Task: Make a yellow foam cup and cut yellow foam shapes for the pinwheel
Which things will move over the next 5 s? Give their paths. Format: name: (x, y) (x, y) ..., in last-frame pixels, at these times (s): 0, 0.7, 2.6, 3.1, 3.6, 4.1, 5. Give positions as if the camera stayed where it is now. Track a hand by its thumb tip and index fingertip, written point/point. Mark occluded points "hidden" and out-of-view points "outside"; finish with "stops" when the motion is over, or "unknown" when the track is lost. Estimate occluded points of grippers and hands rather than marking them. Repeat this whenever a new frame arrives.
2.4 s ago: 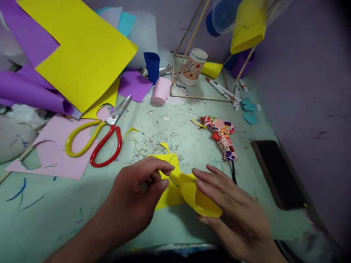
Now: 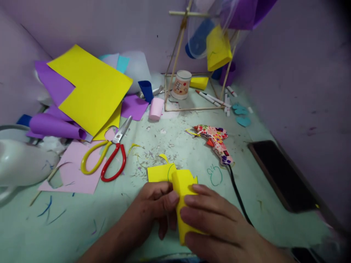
yellow foam cup: (186, 205) (180, 189) (193, 190) (196, 187) (200, 189) (201, 190) (196, 194)
scissors with red and yellow handles: (111, 149) (111, 149) (141, 181) (155, 193) (154, 195) (155, 196) (156, 198)
left hand: (182, 192)/(182, 210) (181, 196)/(177, 192) (129, 186)/(144, 170) (136, 195)/(160, 173) (137, 197)/(158, 177) (137, 195)/(157, 177) (136, 198)/(157, 183)

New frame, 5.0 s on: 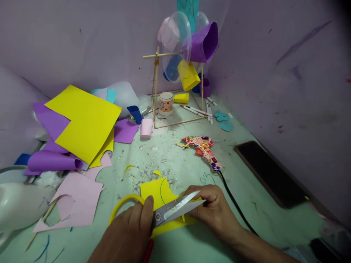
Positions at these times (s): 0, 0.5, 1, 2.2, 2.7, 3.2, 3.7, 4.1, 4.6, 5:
yellow foam cup: (188, 208) (183, 206) (176, 212) (190, 208) (189, 204) (197, 226) (184, 215) (181, 215) (182, 216) (195, 218)
scissors with red and yellow handles: (154, 218) (96, 183) (87, 179) stops
left hand: (134, 222)/(153, 202) (96, 180)/(95, 175) (149, 203)/(148, 197) (175, 192)/(176, 193) (166, 189)/(169, 200) (166, 223)/(173, 195) (164, 216)/(173, 192) (164, 212)/(172, 189) (165, 211)/(172, 190) (165, 215)/(173, 192)
right hand: (180, 210)/(178, 209) (180, 191)/(173, 192) (180, 200)/(168, 195) (175, 236)/(179, 180) (178, 217)/(177, 195) (191, 240)/(182, 212) (181, 223)/(167, 201) (181, 217)/(168, 200) (180, 219)/(171, 202) (192, 225)/(180, 208)

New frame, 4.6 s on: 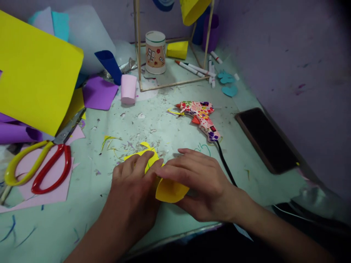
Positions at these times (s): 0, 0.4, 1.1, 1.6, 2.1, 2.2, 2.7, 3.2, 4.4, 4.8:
yellow foam cup: (172, 189) (186, 190) (193, 186) (181, 172) (159, 197) (159, 195) (148, 179) (154, 180) (159, 184) (161, 185)
left hand: (153, 184)/(161, 162) (153, 187)/(162, 164) (156, 191)/(164, 163) (160, 192)/(151, 158) (165, 204)/(165, 177) (164, 205)/(164, 182) (142, 175)/(153, 180) (150, 179)/(145, 198) (162, 199)/(156, 171) (152, 183)/(153, 196)
right hand: (169, 194)/(158, 177) (183, 198)/(170, 184) (186, 198)/(198, 185) (197, 160)/(180, 154) (175, 174)/(152, 178) (174, 174)/(153, 176) (174, 186)/(168, 154) (155, 191)/(163, 177) (163, 203)/(147, 177) (157, 186)/(154, 186)

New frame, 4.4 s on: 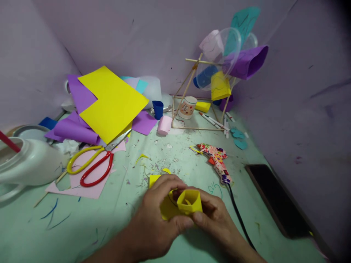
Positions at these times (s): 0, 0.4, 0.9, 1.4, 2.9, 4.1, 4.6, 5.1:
yellow foam cup: (189, 202) (187, 206) (188, 206) (184, 202) (184, 202) (196, 204) (197, 191) (202, 188)
scissors with red and yellow handles: (100, 156) (100, 156) (100, 156) (100, 156) (100, 156) hidden hidden (139, 182)
left hand: (187, 217)/(189, 191) (180, 202)/(183, 211) (180, 201)/(185, 203) (181, 204)/(178, 204) (175, 190)/(173, 198) unknown
right hand: (194, 216)/(180, 195) (181, 206)/(179, 206) (182, 210)/(183, 196) (185, 207)/(183, 193) (186, 194)/(182, 191) (205, 197)/(200, 192) (201, 180)/(204, 182) (209, 179)/(204, 176)

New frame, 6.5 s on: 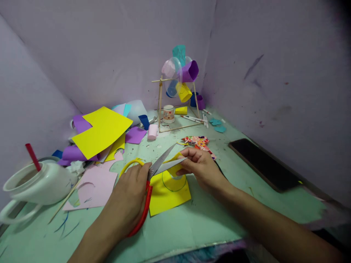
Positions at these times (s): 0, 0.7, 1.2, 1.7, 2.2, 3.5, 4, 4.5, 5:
yellow foam cup: (174, 167) (174, 168) (174, 169) (174, 166) (174, 166) (173, 167) (173, 164) (169, 165) (185, 215)
scissors with red and yellow handles: (148, 177) (148, 177) (147, 179) hidden hidden (146, 176) (145, 177) (142, 182) (139, 191)
right hand: (174, 158)/(176, 159) (174, 160)/(177, 160) (174, 162)/(176, 161) (175, 157)/(177, 159) (175, 159)/(175, 159) (175, 161)/(175, 159) (175, 158)/(175, 159) (173, 160)/(176, 160) (176, 201)/(168, 199)

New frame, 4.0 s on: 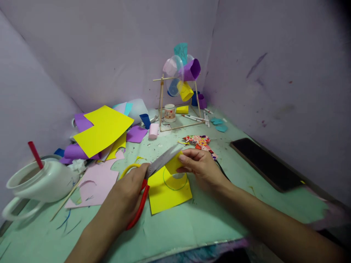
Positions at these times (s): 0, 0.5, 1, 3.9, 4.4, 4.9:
yellow foam cup: (174, 163) (171, 164) (187, 214) (179, 162) stops
scissors with red and yellow handles: (146, 175) (145, 180) (144, 186) hidden hidden (148, 178)
right hand: (177, 157)/(176, 158) (174, 159)/(178, 159) (178, 200)/(170, 198) (172, 167)/(171, 167) stops

